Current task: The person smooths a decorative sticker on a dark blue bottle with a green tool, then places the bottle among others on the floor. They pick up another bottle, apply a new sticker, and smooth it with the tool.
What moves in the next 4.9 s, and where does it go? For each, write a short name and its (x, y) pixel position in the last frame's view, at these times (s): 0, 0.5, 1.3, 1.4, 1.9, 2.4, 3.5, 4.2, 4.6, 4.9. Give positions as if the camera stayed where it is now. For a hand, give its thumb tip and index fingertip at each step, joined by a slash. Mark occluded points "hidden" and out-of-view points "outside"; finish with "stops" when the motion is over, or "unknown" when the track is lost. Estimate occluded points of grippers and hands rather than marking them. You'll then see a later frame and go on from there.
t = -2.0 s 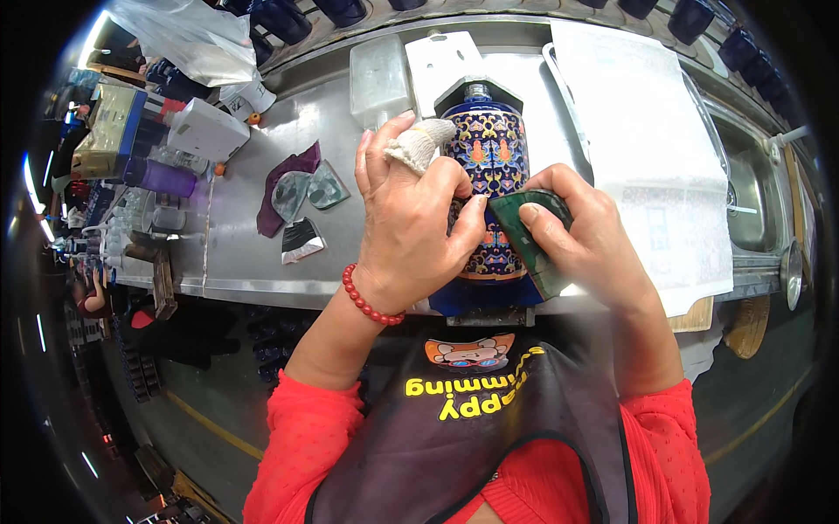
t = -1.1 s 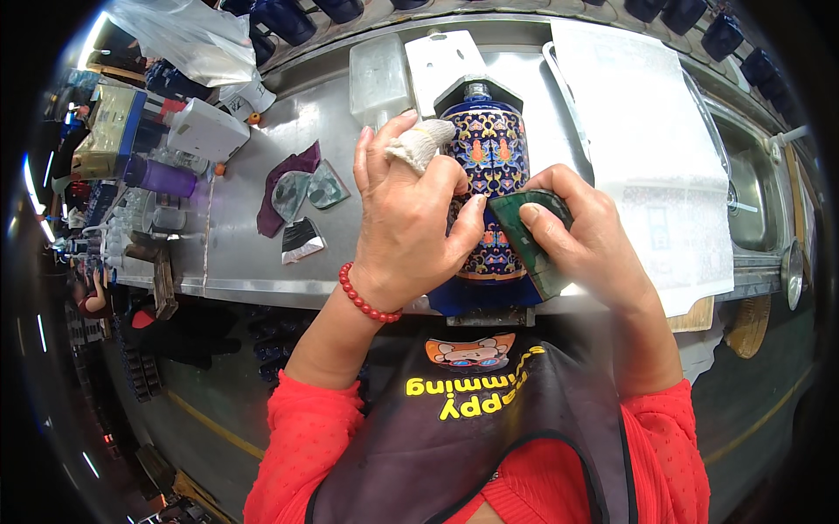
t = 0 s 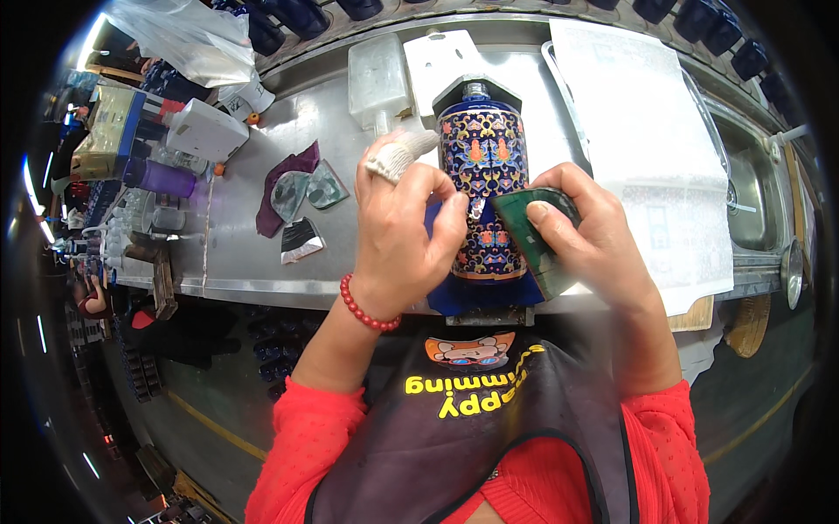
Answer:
green squeegee tool: (532, 231) (556, 236) (546, 257) (545, 259) (539, 272) stops
left hand: (466, 207)/(445, 195) (483, 252)/(459, 197) (512, 292)/(477, 208) (513, 291)/(478, 207) (510, 302)/(479, 209) (501, 310)/(472, 219) (505, 327)/(473, 244) (501, 333)/(486, 230) (479, 276)/(456, 155) (503, 270)/(466, 168)
right hand: (535, 208)/(535, 194) (559, 209)/(557, 203) (555, 218)/(538, 176) (542, 234)/(517, 189) (534, 250)/(507, 203) (536, 265)/(508, 220) (525, 289)/(492, 262) stops

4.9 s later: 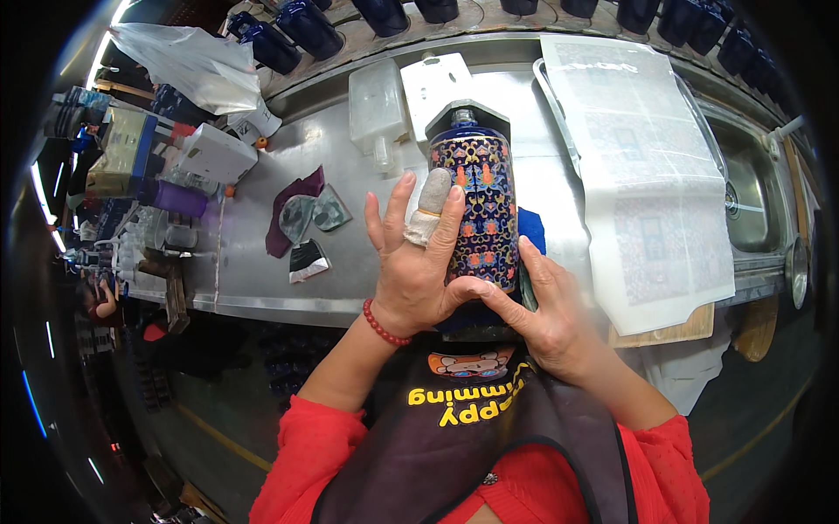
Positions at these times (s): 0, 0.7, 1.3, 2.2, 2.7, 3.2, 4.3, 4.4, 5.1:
green squeegee tool: (527, 290) hidden hidden hidden hidden hidden (511, 139) (497, 132) (511, 162)
left hand: (492, 288)/(456, 192) (504, 284)/(453, 171) (497, 263)/(448, 154) (508, 251)/(447, 142) (509, 248)/(449, 140) (512, 267)/(458, 146) (499, 245)/(450, 140) (494, 248)/(440, 143) (505, 305)/(456, 215)
right hand: (522, 307)/(480, 284) (492, 240)/(488, 173) (488, 226)/(489, 151) (485, 223)/(492, 144) (484, 222)/(491, 144) (489, 222)/(493, 145) (519, 155)/(525, 138) (511, 153)/(518, 138) (503, 186)/(503, 167)

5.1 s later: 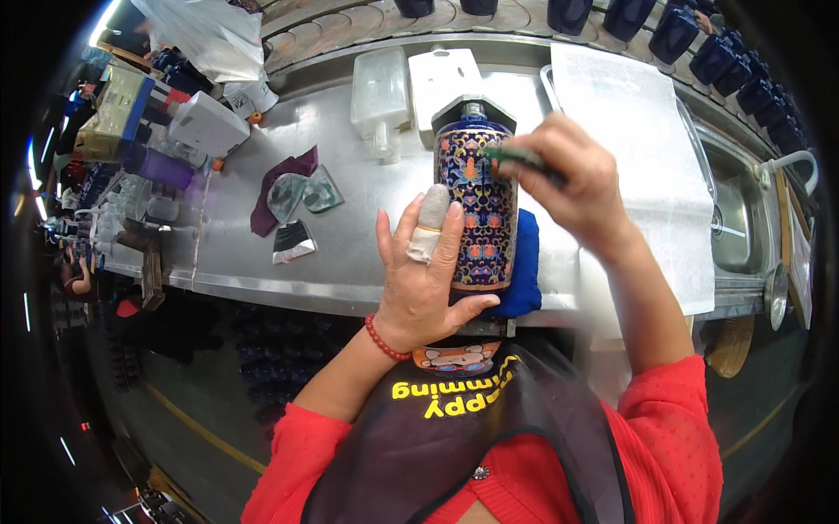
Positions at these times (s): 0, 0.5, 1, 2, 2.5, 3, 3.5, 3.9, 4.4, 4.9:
green squeegee tool: (522, 160) (489, 250) (533, 220) (476, 319) (538, 248) (534, 271) (532, 270) stops
left hand: (495, 300)/(457, 207) (475, 295)/(428, 221) (500, 309)/(461, 218) (474, 286)/(433, 206) (472, 300)/(469, 260) (474, 307)/(486, 284) (472, 309)/(487, 289) (469, 309)/(487, 289) (464, 305)/(484, 288) (464, 310)/(473, 280)
right hand: (508, 182)/(510, 164) (484, 242)/(480, 218) (537, 208)/(533, 206) (486, 282)/(487, 278) (528, 257)/(532, 237) (534, 266)/(536, 259) (530, 264)/(530, 262) (529, 262)/(526, 255) stops

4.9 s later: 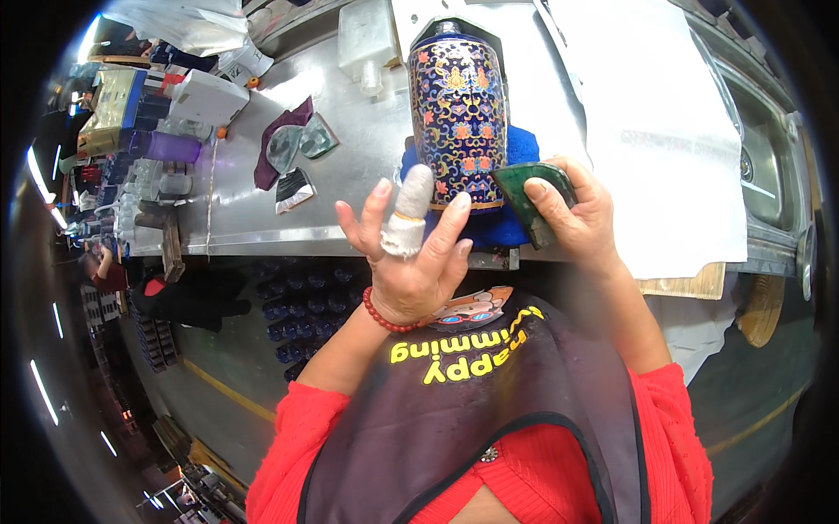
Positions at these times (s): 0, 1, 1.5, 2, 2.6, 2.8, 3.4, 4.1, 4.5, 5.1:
green squeegee tool: (530, 195) (529, 194) (531, 194) (480, 211) (462, 206) (493, 88) (563, 176) (460, 233) (496, 34) (483, 77)
left hand: (463, 241)/(467, 206) (473, 242)/(494, 220) (458, 234)/(473, 211) (464, 216)/(422, 152) (468, 212)/(422, 141) (470, 210)/(418, 138) (457, 210)/(495, 198) (461, 215)/(414, 153) (469, 211)/(418, 137) (476, 212)/(420, 129)
right hand: (528, 183)/(526, 177) (528, 183)/(526, 179) (529, 185)/(528, 180) (510, 218)/(503, 203) (485, 225)/(474, 206) (476, 142)/(468, 109) (554, 183)/(561, 173) (474, 199)/(477, 185) (479, 55)/(485, 30) (493, 107)/(486, 81)

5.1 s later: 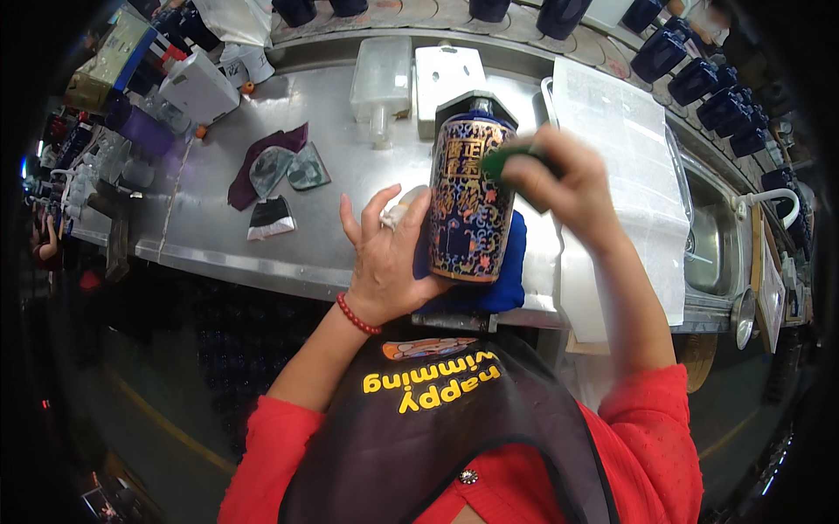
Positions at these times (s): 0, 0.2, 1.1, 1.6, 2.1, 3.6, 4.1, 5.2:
green squeegee tool: (511, 165) (469, 335) (490, 315) (528, 272) (470, 303) (491, 294) (525, 273) (535, 267)
left hand: (460, 276)/(429, 192) (460, 278)/(428, 190) (445, 279)/(421, 184) (455, 288)/(418, 182) (452, 276)/(424, 180) (466, 270)/(423, 176) (480, 271)/(425, 176) (486, 274)/(458, 183)
right hand: (511, 193)/(514, 170) (486, 291)/(485, 282) (507, 312)/(501, 297) (513, 281)/(519, 269) (484, 306)/(490, 291) (493, 305)/(490, 288) (506, 287)/(519, 264) (538, 259)/(543, 254)

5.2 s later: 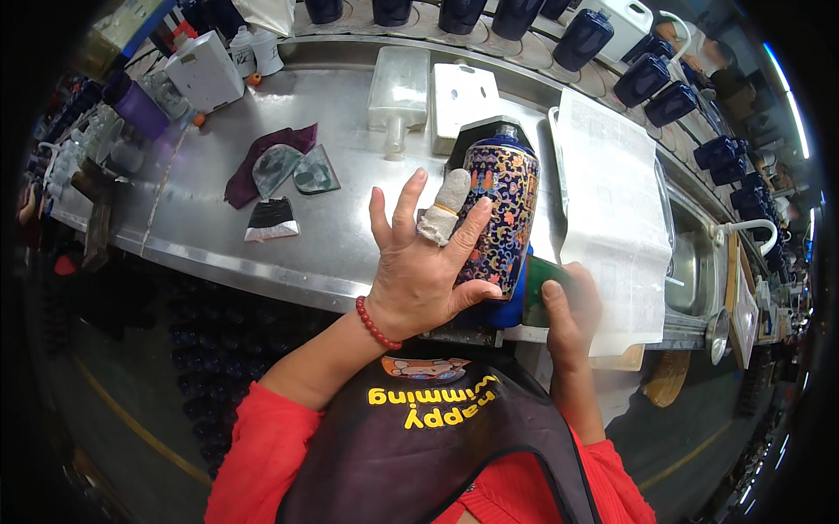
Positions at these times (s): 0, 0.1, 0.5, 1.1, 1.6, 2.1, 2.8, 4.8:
dark blue bottle with decorative sticker: (497, 216) (495, 215) (497, 214) (495, 210) (493, 210) (491, 207) (490, 203) (488, 199)
left hand: (502, 294)/(481, 204) (501, 289)/(478, 200) (505, 266)/(480, 177) (507, 241)/(493, 160) (479, 215)/(461, 144) (503, 223)/(473, 142) (513, 226)/(494, 143) (479, 281)/(453, 186)
right hand: (546, 281)/(548, 276) (546, 281)/(549, 276) (545, 279)/(547, 274) (545, 274)/(545, 270) (543, 209)/(539, 162) (512, 194)/(504, 146) (517, 187)/(515, 139) (515, 262)/(524, 210)

